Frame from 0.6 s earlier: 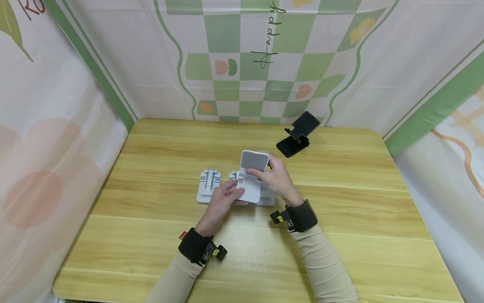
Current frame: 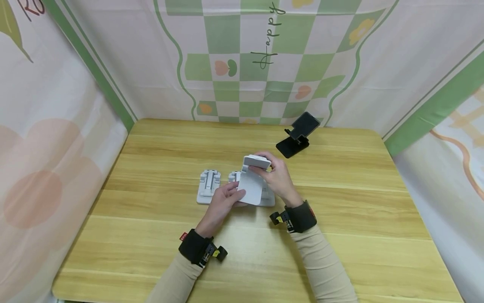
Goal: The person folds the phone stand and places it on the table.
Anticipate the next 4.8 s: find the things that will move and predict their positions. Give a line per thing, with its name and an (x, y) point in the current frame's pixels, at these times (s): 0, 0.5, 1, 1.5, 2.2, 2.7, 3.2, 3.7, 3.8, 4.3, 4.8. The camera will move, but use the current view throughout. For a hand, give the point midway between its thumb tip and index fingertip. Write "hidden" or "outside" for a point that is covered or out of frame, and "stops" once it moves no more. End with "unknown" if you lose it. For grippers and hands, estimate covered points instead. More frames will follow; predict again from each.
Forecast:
right hand: (259, 163) (259, 163) (261, 159) (258, 161) (258, 167) (258, 169) (254, 175) (251, 178) (250, 179) (246, 182) (246, 182)

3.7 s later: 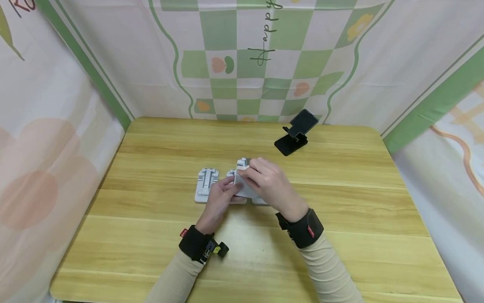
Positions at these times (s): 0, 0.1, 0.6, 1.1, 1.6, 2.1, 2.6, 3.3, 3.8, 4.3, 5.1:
left hand: (249, 181) (248, 180) (246, 177) (247, 177) (246, 176) (244, 175) (244, 176) (236, 170) (242, 172) (243, 173) (242, 176)
right hand: (249, 177) (248, 178) (243, 181) (243, 181) (253, 162) (263, 155) (260, 160) (259, 161) stops

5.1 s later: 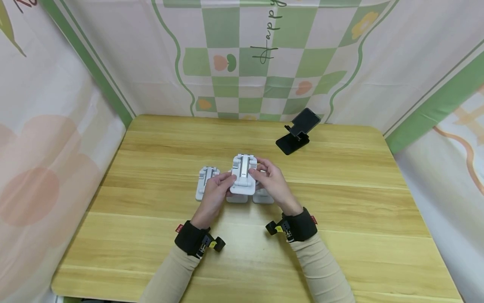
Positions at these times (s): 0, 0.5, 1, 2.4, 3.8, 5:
white folding phone stand: (244, 174) (245, 173) (272, 174) (287, 186) stops
right hand: (260, 164) (262, 162) (287, 162) (302, 177) (311, 164) (311, 122)

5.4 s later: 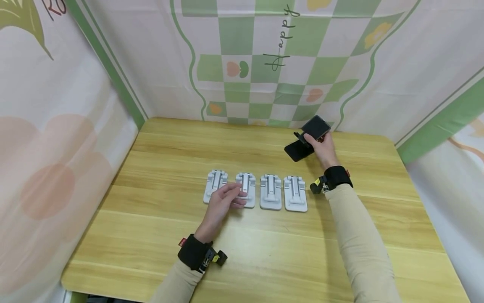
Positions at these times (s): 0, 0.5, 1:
right hand: (321, 129) (330, 124) unknown

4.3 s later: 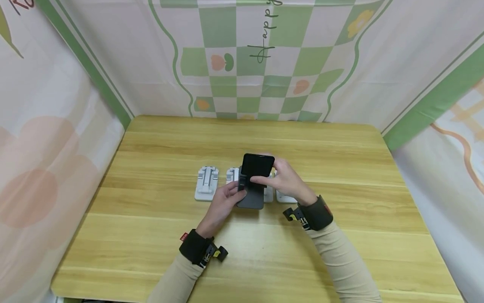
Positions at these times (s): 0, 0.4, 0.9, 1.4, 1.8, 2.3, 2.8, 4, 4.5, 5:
right hand: (260, 170) (260, 168) (261, 167) (262, 167) (265, 165) (269, 160) (264, 164) (261, 176) (255, 188) unknown

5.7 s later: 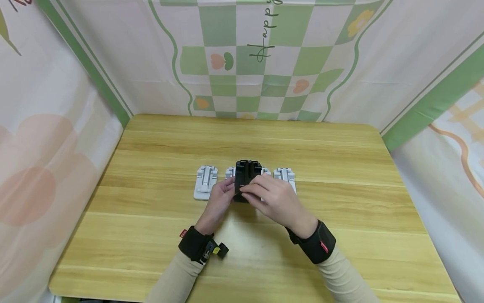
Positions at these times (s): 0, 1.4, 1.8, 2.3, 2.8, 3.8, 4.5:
black folding phone stand: (247, 179) (247, 180) (247, 180) (246, 180) (247, 181) (247, 181) (268, 174)
right hand: (251, 193) (266, 169) (265, 169) (265, 169) (265, 169) (265, 171) (286, 163)

